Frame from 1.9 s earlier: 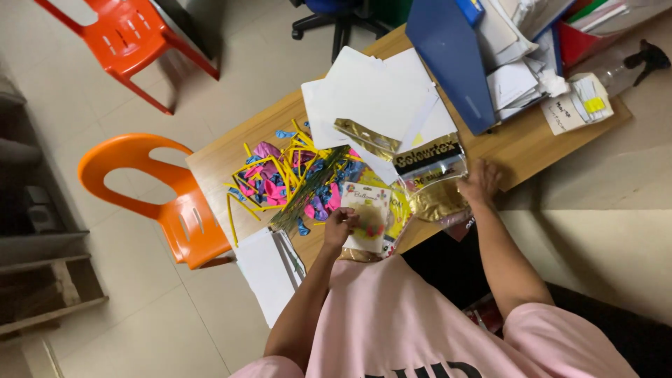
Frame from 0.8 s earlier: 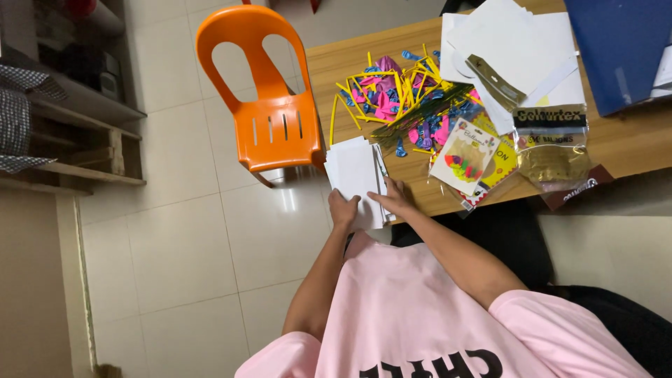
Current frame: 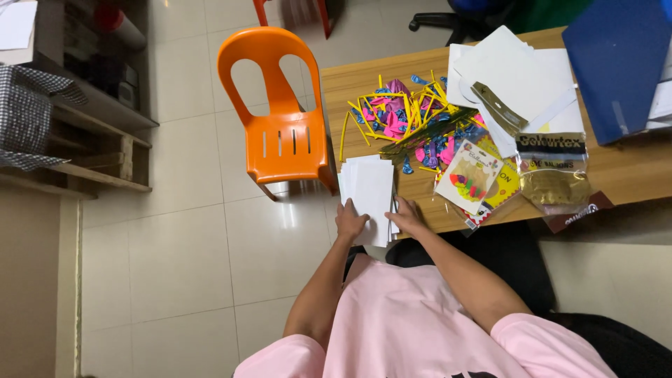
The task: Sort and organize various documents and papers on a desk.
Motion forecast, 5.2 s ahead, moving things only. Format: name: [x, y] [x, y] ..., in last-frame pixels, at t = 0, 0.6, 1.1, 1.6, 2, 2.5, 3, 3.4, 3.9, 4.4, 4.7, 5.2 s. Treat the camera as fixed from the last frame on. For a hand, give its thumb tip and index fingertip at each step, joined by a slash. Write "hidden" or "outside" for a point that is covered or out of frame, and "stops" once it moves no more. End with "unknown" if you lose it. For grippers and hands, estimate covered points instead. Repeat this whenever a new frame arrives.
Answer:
stack of white envelopes: [368, 197] [368, 201] [371, 201] [371, 202] [372, 202] [377, 196] [372, 195] [370, 195] [362, 185] stops
left hand: [368, 217]/[347, 198] [365, 221]/[343, 211] [370, 221]/[338, 217] [373, 222]/[346, 213] [373, 220]/[350, 213] [370, 211]/[352, 199] [361, 214]/[344, 202] [359, 217]/[344, 204] [345, 210]/[334, 201] [231, 234]/[222, 231] [147, 249]/[137, 247] [54, 200]/[45, 202]
right hand: [385, 216]/[396, 197] [384, 214]/[400, 191] [388, 216]/[401, 188] [395, 215]/[398, 194] [388, 222]/[401, 198] [385, 219]/[406, 203] [379, 217]/[403, 204] [380, 217]/[401, 203] [347, 195]/[349, 189] [226, 214]/[227, 208] [152, 220]/[156, 212] [49, 176]/[50, 169]

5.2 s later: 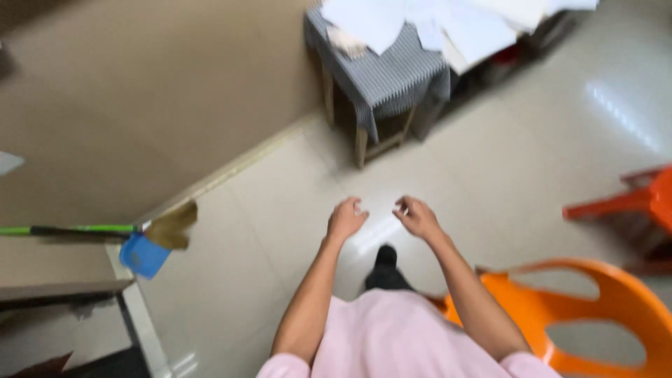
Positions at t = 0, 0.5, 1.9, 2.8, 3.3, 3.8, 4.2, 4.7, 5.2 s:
beige cleaning cloth: [345, 43] [345, 43] outside [465, 230] outside outside outside outside outside
left hand: [367, 213]/[359, 201] [368, 122]/[360, 115] outside [493, 214]/[490, 218] outside/[494, 377] outside outside outside outside
right hand: [391, 206]/[396, 198] [393, 120]/[397, 118] [394, 79]/[398, 83] [479, 231]/[490, 231] outside outside outside outside outside

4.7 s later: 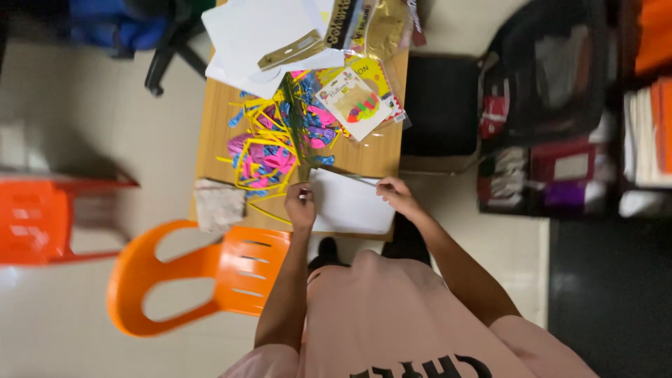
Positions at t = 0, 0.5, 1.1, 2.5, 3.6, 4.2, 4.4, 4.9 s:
left hand: [307, 191]/[307, 186] [346, 225]/[319, 232] [355, 213]/[328, 237] [358, 184]/[318, 208] [359, 184]/[321, 210] [358, 180]/[320, 213] stops
right hand: [378, 191]/[376, 188] [358, 202]/[350, 172] [360, 202]/[343, 172] [351, 125]/[328, 118] [349, 121]/[330, 115] [367, 122]/[344, 112] stops

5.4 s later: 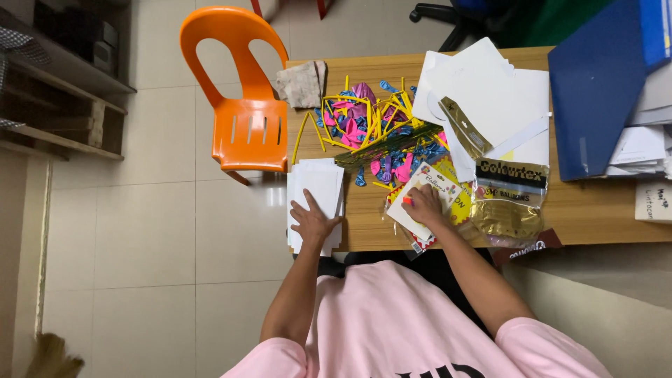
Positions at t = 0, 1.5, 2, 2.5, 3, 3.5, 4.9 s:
left hand: [342, 221]/[303, 190] [68, 206]/[63, 203] [0, 112]/outside outside outside outside outside
right hand: [402, 206]/[408, 193] [98, 173]/[107, 167] [13, 82]/[24, 78] outside outside outside outside

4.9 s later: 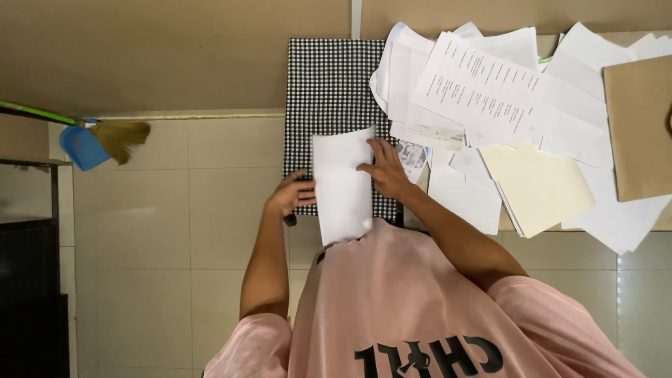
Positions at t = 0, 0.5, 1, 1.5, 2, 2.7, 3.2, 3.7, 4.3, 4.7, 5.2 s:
blank white paper sheets: [343, 184] [332, 168] [334, 166] [334, 166] [334, 166] [334, 166] [334, 166] hidden hidden hidden [312, 152]
blank white paper sheets: [464, 197] [464, 197] [459, 197] [457, 198] [463, 203] [399, 163] [350, 168] [339, 169] [336, 167] [338, 169] [361, 175]
left hand: [316, 181]/[307, 171] [300, 159]/[291, 145] [410, 188]/[409, 182] [432, 203]/[424, 204] [436, 197]/[443, 182] [381, 167]/[398, 155] [310, 151]/[305, 142] [305, 181]/[286, 162] [290, 186]/[289, 180] [298, 184]/[296, 179] [289, 177]/[284, 175]
right hand: [378, 178]/[362, 173] [427, 188]/[421, 178] [481, 209]/[518, 206] [484, 211]/[509, 201] [485, 203]/[482, 203] [399, 192]/[402, 142] [370, 164]/[366, 153] [371, 168]/[375, 162] [373, 173]/[384, 157] [372, 178]/[385, 157] [387, 184]/[392, 177]

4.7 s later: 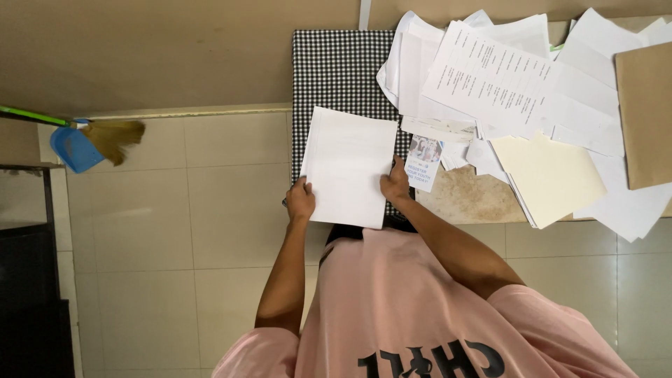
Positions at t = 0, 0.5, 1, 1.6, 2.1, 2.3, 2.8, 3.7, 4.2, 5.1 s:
blank white paper sheets: hidden [322, 151] [344, 163] [348, 162] hidden hidden hidden hidden hidden hidden
blank white paper sheets: [349, 167] [372, 172] [511, 107] [443, 129] [348, 165] stops
small blue and white leaflet: [423, 162] [423, 162] [423, 162] [423, 162] [423, 162] [423, 162] [423, 162] [424, 158] [434, 169] [502, 186]
left hand: [308, 184]/[306, 178] [299, 178]/[294, 175] [313, 184]/[297, 176] [312, 180]/[305, 182] [307, 179]/[304, 180] [319, 187]/[304, 178] [313, 182]/[310, 178] [322, 186]/[303, 169] [396, 164]/[400, 151] [401, 166]/[409, 153]
right hand: [384, 175]/[397, 154] [399, 181]/[403, 173] [514, 150]/[516, 148] [466, 153]/[471, 158] [382, 166]/[390, 154] [373, 168]/[390, 147] [384, 173]/[390, 152] [410, 169]/[418, 159] [445, 184]/[445, 183] [525, 186]/[524, 183]

